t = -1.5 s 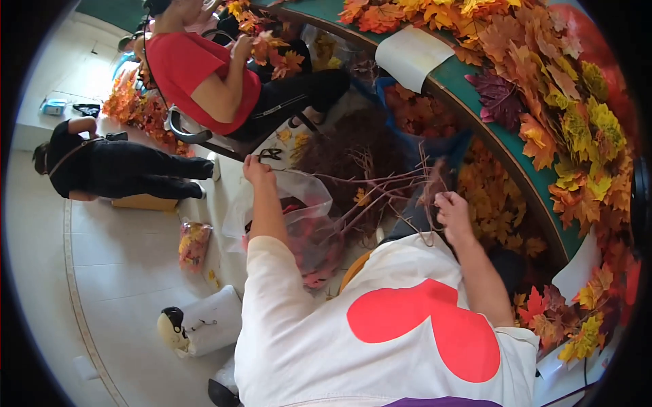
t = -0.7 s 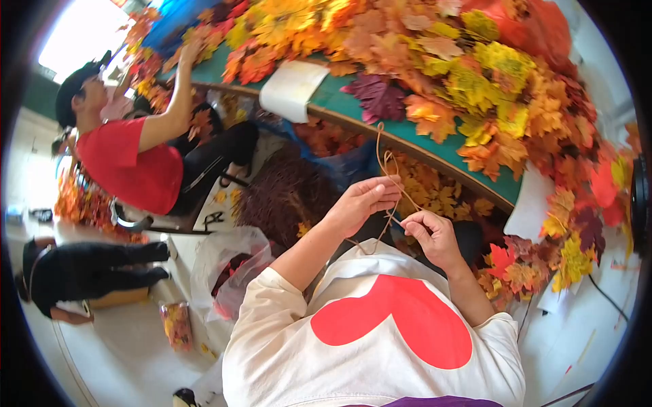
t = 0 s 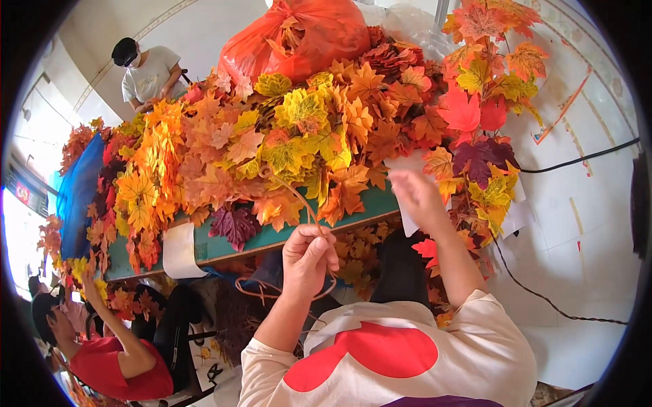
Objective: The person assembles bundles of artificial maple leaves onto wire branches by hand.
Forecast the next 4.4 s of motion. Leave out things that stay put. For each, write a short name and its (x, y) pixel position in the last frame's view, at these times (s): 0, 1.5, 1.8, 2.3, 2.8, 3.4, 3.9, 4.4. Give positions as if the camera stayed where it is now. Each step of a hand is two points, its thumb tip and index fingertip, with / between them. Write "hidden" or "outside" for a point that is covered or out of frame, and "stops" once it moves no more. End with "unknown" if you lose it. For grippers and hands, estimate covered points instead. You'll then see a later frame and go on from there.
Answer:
brown wire branch: (316, 249) (299, 256) (307, 254) (308, 259) (302, 266) (304, 248) (308, 243) (313, 246)
orange maple leaf sprig: hidden hidden (372, 160) (339, 264) (331, 248) (333, 251) (334, 257) (335, 258)
left hand: (320, 240)/(321, 233) (307, 253)/(309, 248) (310, 240)/(310, 236) (308, 243)/(312, 240) (322, 238)/(322, 239) (315, 231)/(318, 224) (309, 232)/(314, 231) (313, 235)/(318, 233)
right hand: (395, 187)/(392, 179) (426, 94)/(429, 96) (388, 156)/(394, 159) (329, 249)/(329, 244) (324, 230)/(326, 224) (325, 231)/(327, 226) (328, 240)/(330, 235) (330, 244)/(334, 239)

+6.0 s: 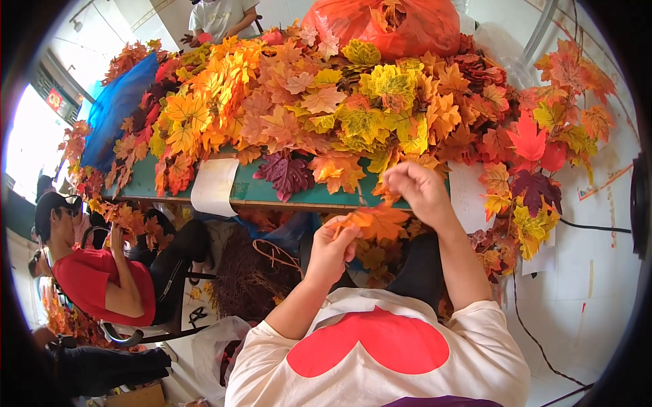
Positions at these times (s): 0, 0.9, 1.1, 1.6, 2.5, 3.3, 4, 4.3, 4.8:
brown wire branch: (338, 236) (327, 231) (326, 230) (335, 211) (344, 211) (354, 211) stops
orange maple leaf sprig: (372, 222) (333, 211) (329, 210) (335, 186) (333, 184) (355, 188) (353, 208) (350, 218) (357, 221)
yellow-green maple leaf sprig: hidden (419, 134) (419, 134) (438, 82) (378, 175) (375, 202) (380, 239) (385, 244) (384, 249)
left hand: (357, 226)/(357, 226) (326, 221)/(329, 219) (324, 221)/(327, 219) (331, 199)/(338, 199) (333, 197)/(341, 194) (349, 201)/(346, 197) (354, 210)/(351, 205) (354, 214)/(355, 208) (357, 213)/(356, 209)
right hand: (392, 177)/(390, 174) (426, 109)/(431, 106) (427, 108)/(434, 110) (459, 74)/(460, 72) (361, 218)/(357, 202) (370, 216)/(368, 206) stops

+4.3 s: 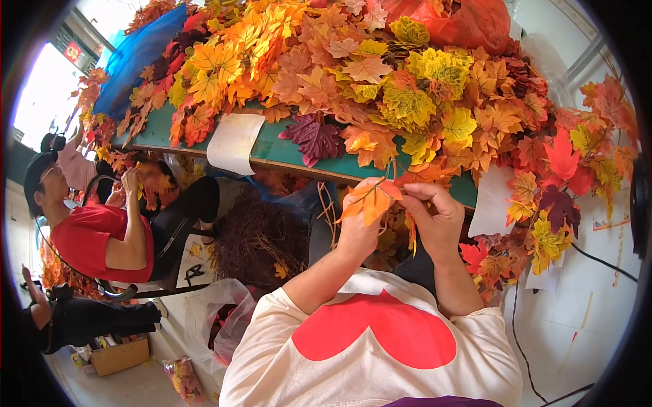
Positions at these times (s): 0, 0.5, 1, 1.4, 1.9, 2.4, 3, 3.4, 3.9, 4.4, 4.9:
brown wire branch: (389, 188) (389, 186) (394, 191) (399, 192) (342, 182) (336, 194) (351, 187) (361, 175) (366, 182) (362, 182) (355, 189)
orange maple leaf sprig: (382, 195) (389, 200) (385, 211) (397, 161) (336, 159) (323, 154) (342, 152) (359, 146) (359, 145) (352, 145) (337, 151)
yellow-green maple leaf sprig: (412, 229) (410, 234) (414, 234) (421, 212) (362, 200) (342, 201) (352, 199) (337, 182) (344, 186) (341, 187) (347, 202)
orange-brown maple leaf sprig: hidden hidden hidden hidden hidden hidden (499, 119) (504, 111) (394, 220) (389, 229) (393, 239)
left hand: (387, 192)/(388, 186) (390, 192)/(391, 187) (393, 199)/(393, 195) (390, 198)/(396, 190) (351, 202)/(357, 190) (328, 189)/(344, 179) (346, 182)/(365, 182) (353, 180)/(365, 172) (360, 178)/(370, 171) (360, 180)/(367, 173) (360, 191)/(377, 185)
right hand: (404, 197)/(408, 187) (404, 196)/(407, 185) (406, 197)/(406, 186) (407, 175)/(408, 168) (392, 183)/(389, 168) (466, 162)/(465, 155) (493, 135)/(495, 130) (521, 124)/(522, 121) (401, 203)/(407, 197) (390, 204)/(395, 183) (393, 204)/(387, 183)

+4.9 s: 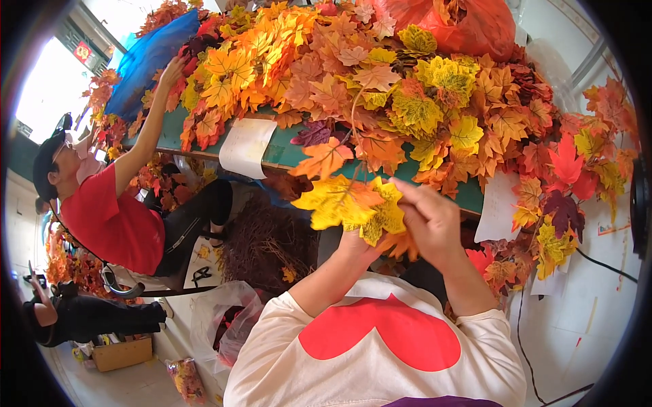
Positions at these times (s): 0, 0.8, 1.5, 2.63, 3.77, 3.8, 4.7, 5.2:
brown wire branch: (365, 193) (389, 189) (391, 192) (403, 194) (406, 201) (405, 201) (406, 205) (413, 209)
orange maple leaf sprig: (348, 156) (365, 160) (367, 162) (389, 179) (406, 185) (406, 185) (397, 188) (397, 164)
yellow-green maple leaf sprig: (357, 206) (353, 190) (347, 207) (351, 203) (360, 200) (360, 201) (353, 207) (376, 186)
orange-brown maple leaf sprig: (400, 242) (410, 234) (408, 239) (414, 241) (414, 247) (413, 247) (413, 249) (429, 227)
left hand: (370, 195)/(386, 189) (388, 192)/(394, 187) (391, 202)/(400, 200) (396, 212)/(402, 200) (404, 210)/(405, 196) (405, 210)/(405, 194) (402, 210)/(410, 201) (400, 215)/(411, 203)
right hand: (401, 207)/(396, 188) (407, 207)/(416, 189) (406, 214)/(416, 193) (412, 218)/(415, 197) (417, 217)/(423, 183) (416, 217)/(423, 182) (415, 218)/(432, 200) (426, 193)/(437, 182)

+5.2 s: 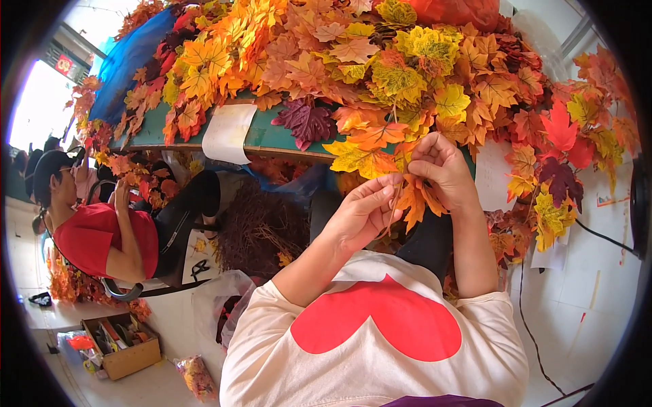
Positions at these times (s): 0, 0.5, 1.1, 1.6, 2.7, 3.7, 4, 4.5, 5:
brown wire branch: (399, 181) (399, 179) (369, 192) (366, 183) (375, 189) (377, 191) (381, 191) (388, 185) (392, 186)
orange maple leaf sprig: (379, 135) (376, 134) (353, 162) (351, 161) (334, 161) (337, 164) (347, 156) (327, 165) (334, 164)
yellow-green maple leaf sprig: (359, 160) (358, 156) (321, 205) (317, 196) (312, 191) (325, 193) (333, 187) (322, 193) (312, 188)
orange-brown maple leaf sprig: (418, 198) (424, 194) (380, 182) (368, 174) (369, 167) (382, 169) (397, 161) (381, 158) (381, 161)
red-orange maple leaf sprig: hidden hidden hidden hidden (399, 238) (398, 239) (398, 239) (405, 222) (419, 227)
left hand: (386, 187)/(397, 175) (382, 208)/(393, 201) (370, 203)/(375, 200) (367, 195)/(372, 192) (378, 195)/(382, 191) (379, 203)/(386, 200) (380, 204)/(389, 190) (367, 200)/(380, 183) (379, 220)/(400, 206)
right hand: (412, 163)/(423, 151) (411, 164)/(419, 148) (397, 155)/(391, 147) (524, 102)/(529, 102) (394, 214)/(406, 208) (393, 209)/(397, 204) (390, 209)/(393, 205) (400, 189)/(404, 183) (405, 187)/(407, 180)

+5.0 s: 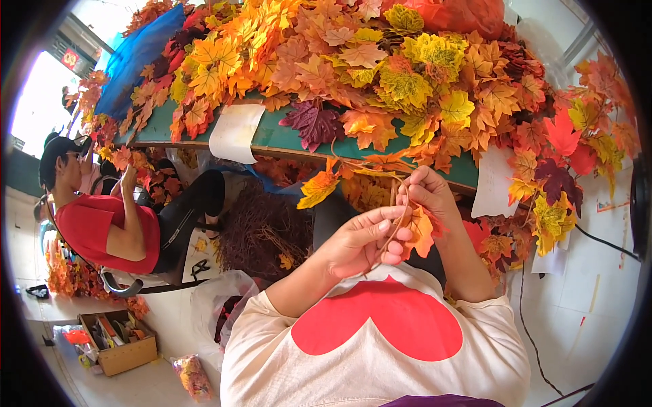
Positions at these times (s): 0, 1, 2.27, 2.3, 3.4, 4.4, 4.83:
brown wire branch: (397, 188) (378, 188) (367, 177) (367, 178) (375, 173) (376, 193) (378, 193)
orange maple leaf sprig: (341, 165) (311, 179) (294, 172) (294, 173) (319, 210) (321, 190) (320, 191)
yellow-green maple leaf sprig: (319, 188) (320, 191) (310, 188) (310, 188) (354, 171) (347, 188) (349, 187)
orange-brown maple leaf sprig: (387, 163) (360, 168) (343, 164) (344, 165) (356, 159) (364, 191) (359, 189)
red-orange maple leaf sprig: (423, 228) (409, 196) (394, 203) (392, 204) (385, 134) (381, 140) (369, 145)
golden yellow maple leaf sprig: hidden hidden (256, 37) (254, 38) (415, 219) (413, 228) (413, 230)
left hand: (384, 220)/(405, 207) (383, 206)/(394, 203) (370, 200)/(384, 196) (370, 200)/(384, 197) (392, 160)/(396, 157) (402, 175)/(405, 174) (398, 174)/(401, 174)
right hand: (410, 189)/(412, 183) (393, 125)/(391, 125) (247, 25)/(252, 25) (248, 20)/(253, 21) (414, 187)/(421, 182) (414, 196)/(422, 194) (417, 198)/(425, 196)

